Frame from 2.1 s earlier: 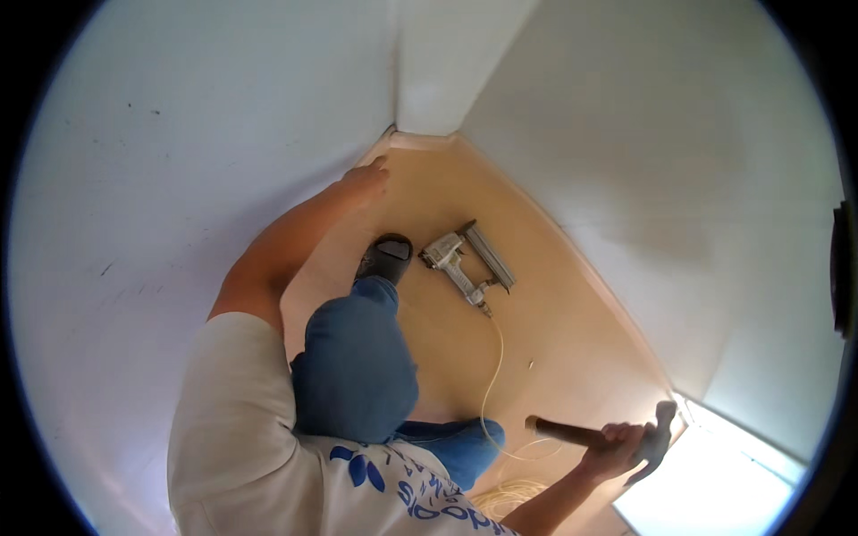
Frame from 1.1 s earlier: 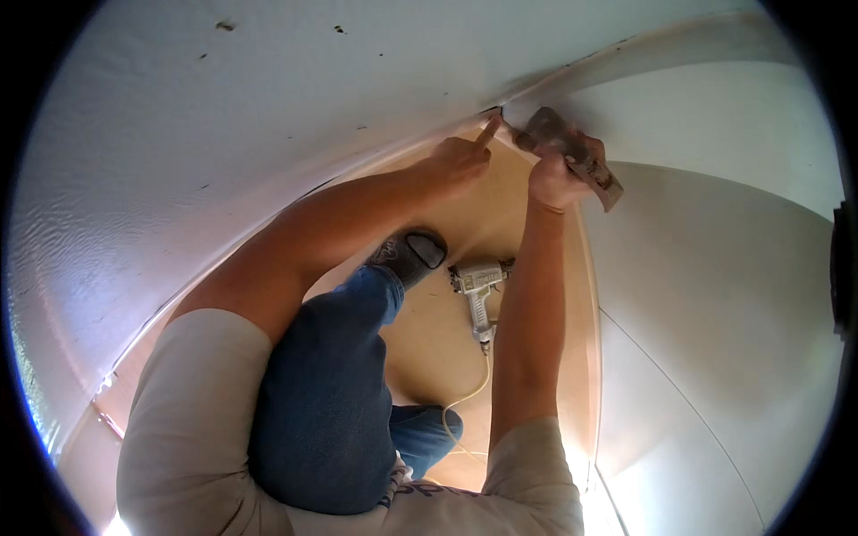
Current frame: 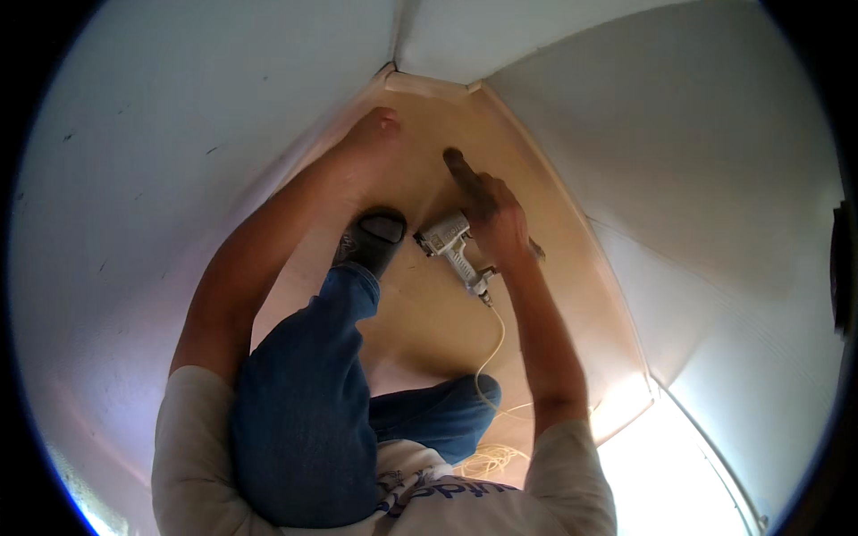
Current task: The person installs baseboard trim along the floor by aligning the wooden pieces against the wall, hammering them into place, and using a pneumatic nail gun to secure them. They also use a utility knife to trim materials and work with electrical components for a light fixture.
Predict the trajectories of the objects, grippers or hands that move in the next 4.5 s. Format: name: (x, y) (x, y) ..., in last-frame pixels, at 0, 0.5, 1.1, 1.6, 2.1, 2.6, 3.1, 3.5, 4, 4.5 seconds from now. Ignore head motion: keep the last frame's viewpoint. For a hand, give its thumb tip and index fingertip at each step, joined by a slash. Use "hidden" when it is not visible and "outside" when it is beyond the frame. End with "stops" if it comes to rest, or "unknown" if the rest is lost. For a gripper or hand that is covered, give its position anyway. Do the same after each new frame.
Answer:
claw hammer with wooden handle: (485, 204) (536, 162) (545, 157) (546, 160) (540, 170) (535, 141) (521, 140) (521, 165) (517, 142) (533, 180)
left hand: (396, 128)/(396, 117) (401, 80)/(406, 88) (394, 80)/(399, 87) (389, 81)/(396, 85) (393, 83)/(397, 83) (403, 84)/(403, 84) (403, 84)/(405, 85) (398, 80)/(399, 83) (396, 75)/(408, 91) (392, 78)/(396, 82)
right hand: (473, 202)/(476, 181) (454, 156)/(452, 146) (459, 154)/(454, 143) (458, 153)/(452, 142) (460, 166)/(463, 157) (489, 117)/(489, 121) (492, 122)/(486, 128) (462, 151)/(452, 150) (441, 127)/(437, 116) (452, 154)/(444, 155)

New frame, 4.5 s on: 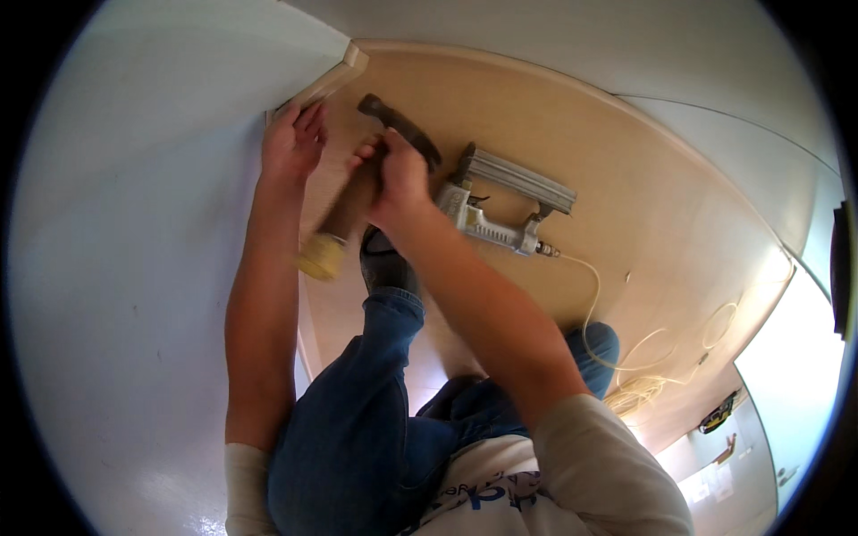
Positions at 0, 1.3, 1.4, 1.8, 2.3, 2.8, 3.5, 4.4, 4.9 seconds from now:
claw hammer with wooden handle: (365, 181) (525, 289) stops
silver pneumatic nail gun: (496, 205) (484, 200) (467, 187) (392, 140) (386, 141) (386, 142) (441, 187) (424, 199) (417, 210)
left hand: (293, 103)/(305, 100) (315, 95)/(322, 95) (313, 96)/(321, 96) (314, 97)/(323, 95) (313, 99)/(318, 98) (314, 94)/(324, 90) (322, 91)/(326, 88) (320, 123)/(317, 111) (354, 226)/(357, 214)
right hand: (390, 130)/(378, 141) (510, 227)/(486, 184) (502, 218)/(476, 171) (452, 162)/(404, 124) (446, 159)/(406, 126) (447, 157)/(409, 125) (477, 206)/(463, 157) (471, 206)/(458, 160) (488, 190)/(501, 152)

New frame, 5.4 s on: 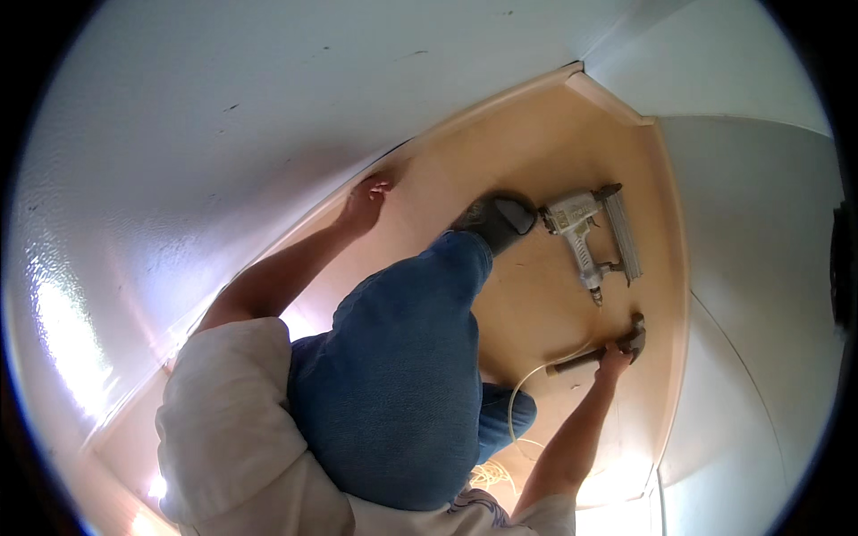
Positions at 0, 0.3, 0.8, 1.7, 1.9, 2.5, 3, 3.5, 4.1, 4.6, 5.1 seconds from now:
claw hammer with wooden handle: (606, 352) (620, 338) (583, 268) (595, 281) (592, 279) (447, 333) (469, 321) hidden hidden (257, 370) (267, 362)
silver pneumatic nail gun: (593, 236) (593, 236) (593, 236) (615, 237) (609, 240) (479, 279) (492, 271) hidden hidden (266, 335) (275, 333)
left hand: (389, 196)/(395, 188) (369, 196)/(374, 182) (356, 257)/(361, 248) (297, 389)/(299, 383) unknown
right hand: (613, 340)/(622, 342) (619, 318)/(629, 314) (575, 260)/(594, 246) (607, 233)/(634, 221) (612, 231)/(635, 234) (494, 266)/(515, 274) (503, 249)/(525, 246) (437, 293)/(455, 280) (340, 309)/(344, 290) (302, 330)/(301, 316) (313, 336)/(315, 318)

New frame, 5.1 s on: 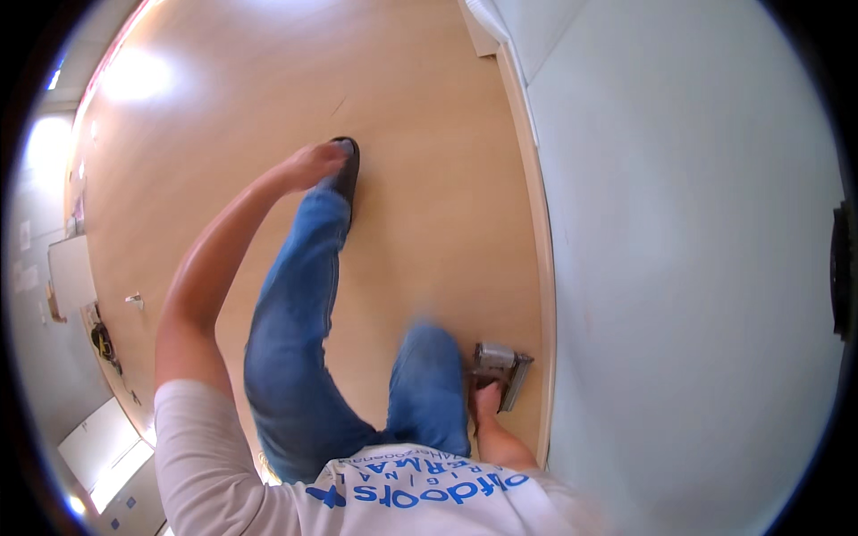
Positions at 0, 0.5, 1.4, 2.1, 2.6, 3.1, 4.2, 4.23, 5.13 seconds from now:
claw hammer with wooden handle: (483, 389) (478, 398) (476, 354) (457, 310) (453, 307) (450, 304) (478, 95) (485, 86) outside
silver pneumatic nail gun: (501, 368) (496, 389) (500, 339) (485, 304) (484, 301) (484, 298) (475, 310) stops
long white strip of sheeting: (488, 19) (488, 19) outside (487, 5) (496, 35) stops
left hand: (341, 167)/(340, 163) (486, 43)/(483, 48) (528, 76)/(531, 81) (544, 126)/(535, 134) (500, 84)/(520, 81) (492, 69)/(516, 70) (506, 83)/(514, 88) (512, 85)/(518, 88) (526, 85)/(521, 87)
right hand: (474, 380)/(492, 382) (466, 402)/(484, 405) (465, 364)/(479, 371) (449, 326)/(465, 327) (443, 321)/(463, 322) (445, 321)/(465, 324) (464, 111)/(477, 110) (479, 107)/(490, 110) (530, 19)/(541, 35)

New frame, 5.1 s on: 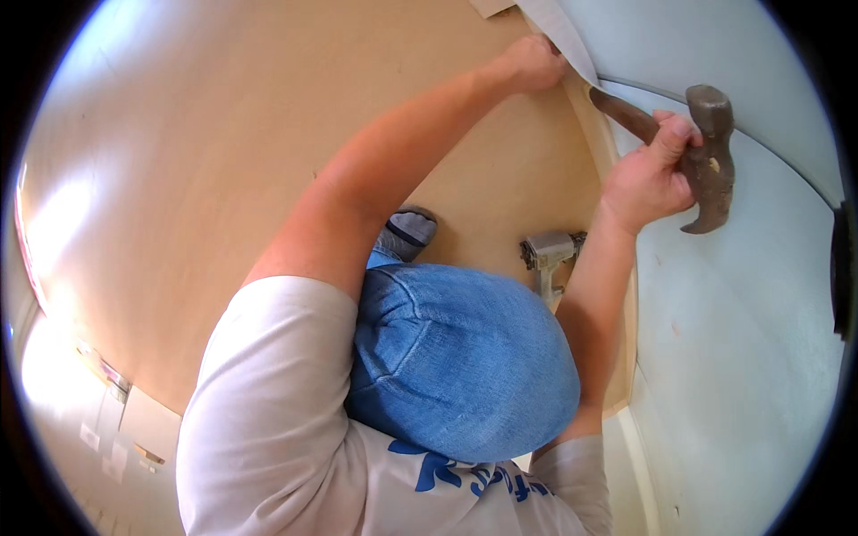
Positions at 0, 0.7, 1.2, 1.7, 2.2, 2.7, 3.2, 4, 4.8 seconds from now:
claw hammer with wooden handle: (677, 141) (482, 232) (462, 246) stops
silver pneumatic nail gun: (552, 259) (552, 259) (562, 259) (544, 159) (553, 148) (557, 152) (554, 157) (545, 272) (551, 255)
left hand: (581, 68)/(562, 54) (546, 76)/(560, 65) (565, 72)/(576, 62) (589, 80)/(590, 89) (609, 88)/(604, 84) (602, 90)/(600, 81) (595, 103)/(596, 90) (588, 200)/(601, 194) (598, 257)/(605, 254)
right hand: (676, 118)/(675, 124) (479, 236)/(498, 235) (537, 267)/(574, 253) (505, 174)/(548, 151) (522, 159)/(565, 144) (518, 156)/(555, 149) (521, 159)/(563, 144) (561, 304)/(558, 290) (568, 279)/(560, 264)

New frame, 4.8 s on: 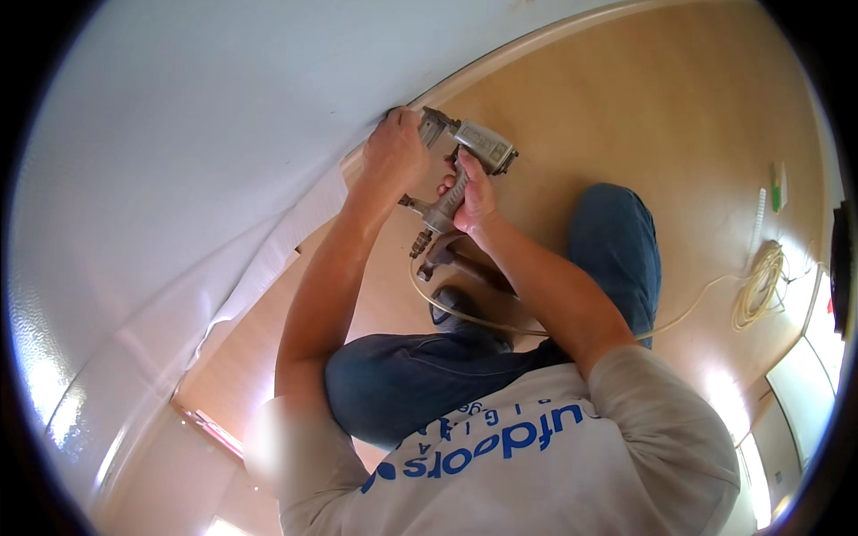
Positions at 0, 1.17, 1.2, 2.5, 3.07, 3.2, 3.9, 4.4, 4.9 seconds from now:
claw hammer with wooden handle: (463, 263) (463, 263) (463, 263) (232, 301) (231, 235) (276, 186) (372, 104) stops
silver pneumatic nail gun: (453, 163) (451, 161) (451, 163) (662, 321) (719, 317) (749, 295) (428, 8) (427, 9) (446, 13)
left hand: (413, 139)/(413, 124) (419, 160)/(406, 128) (419, 160)/(406, 128) (242, 325)/(238, 314) (245, 283)/(239, 270) (267, 235)/(259, 223) outside/(378, 6) outside outside
right hand: (461, 152)/(455, 156) (460, 152)/(454, 155) (459, 153)/(453, 155) (746, 313)/(721, 314) (763, 308)/(751, 302) (778, 283)/(762, 276) (460, 28)/(419, 10) (452, 22)/(422, 8) (481, 41)/(437, 9)

